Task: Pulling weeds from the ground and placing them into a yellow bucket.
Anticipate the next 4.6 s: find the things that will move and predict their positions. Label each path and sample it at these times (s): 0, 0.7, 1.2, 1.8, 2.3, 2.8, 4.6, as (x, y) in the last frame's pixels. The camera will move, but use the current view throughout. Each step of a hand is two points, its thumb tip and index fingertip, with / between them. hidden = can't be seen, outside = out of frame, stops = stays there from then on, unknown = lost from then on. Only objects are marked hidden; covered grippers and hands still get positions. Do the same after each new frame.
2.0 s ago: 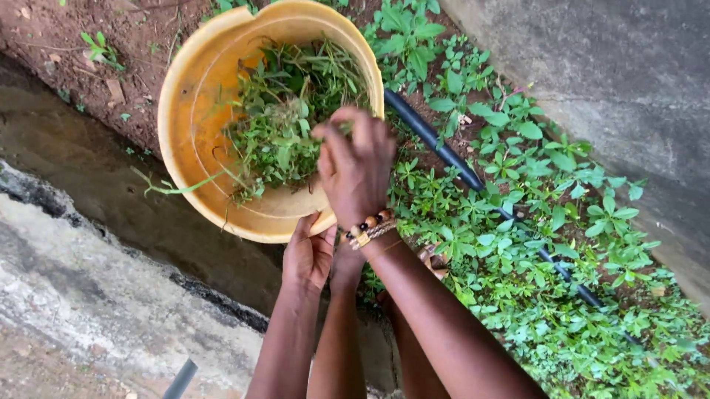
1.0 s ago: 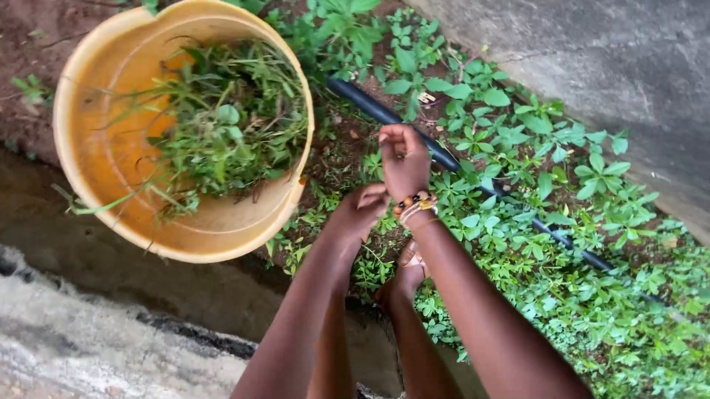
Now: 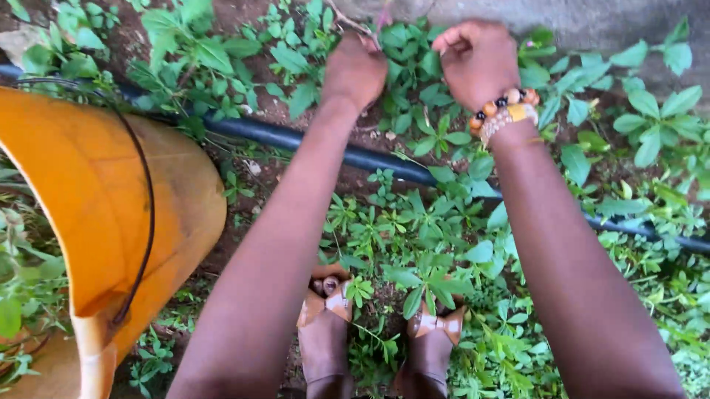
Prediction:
broad-leaved weed: (408, 61) (408, 61) (418, 45) (387, 73) (381, 55) (409, 58) hidden
left hand: (375, 53)/(369, 48) (385, 102)/(379, 85) (394, 60)/(391, 67) (410, 83)/(401, 79) (381, 83)/(381, 39) (405, 64)/(422, 32) outside/(6, 83)
right hand: (451, 48)/(441, 49) (455, 73)/(444, 61) (430, 59)/(433, 30) (398, 80)/(394, 64) (403, 51)/(400, 38) (405, 52)/(427, 44) (80, 126)/(25, 105)

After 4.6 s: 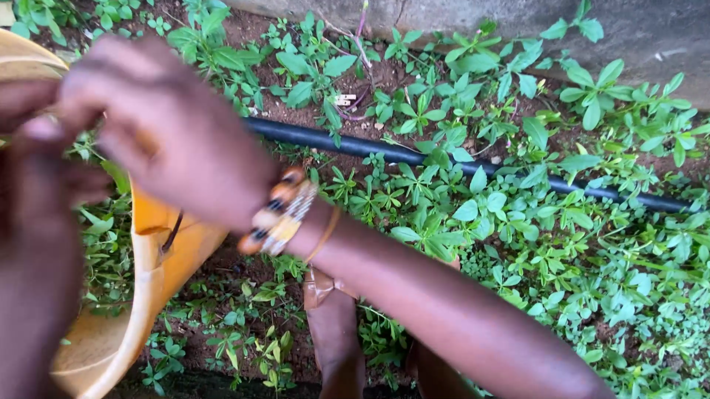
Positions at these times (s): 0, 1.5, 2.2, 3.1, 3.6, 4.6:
small green weed sprig: (408, 53) (438, 64) outside hidden hidden hidden
left hand: (45, 130)/(55, 99) (413, 45)/(412, 59) outside (54, 207)/(11, 184) (413, 95)/(421, 71) (364, 200)/(366, 193)
right hand: (111, 128)/(74, 110) (437, 70)/(431, 57) (33, 254)/outside (70, 168)/(47, 155) (510, 89)/(506, 80) (404, 200)/(396, 198)

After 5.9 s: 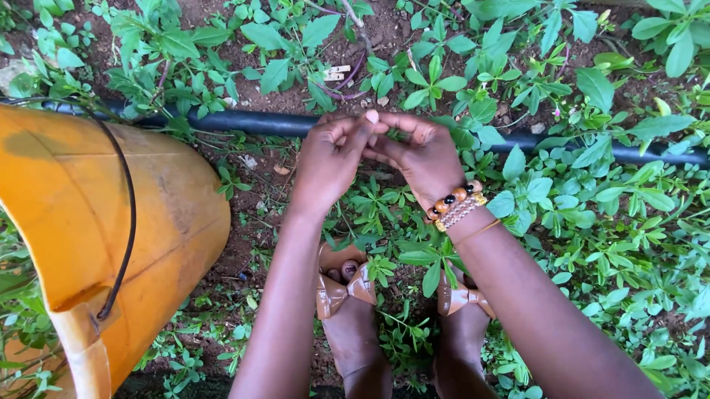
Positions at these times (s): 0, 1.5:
small leafy weed bunch: (430, 84) (415, 63)
left hand: (371, 126)/(374, 125) (362, 68)/(359, 60)
right hand: (378, 142)/(370, 117) (399, 91)/(392, 86)

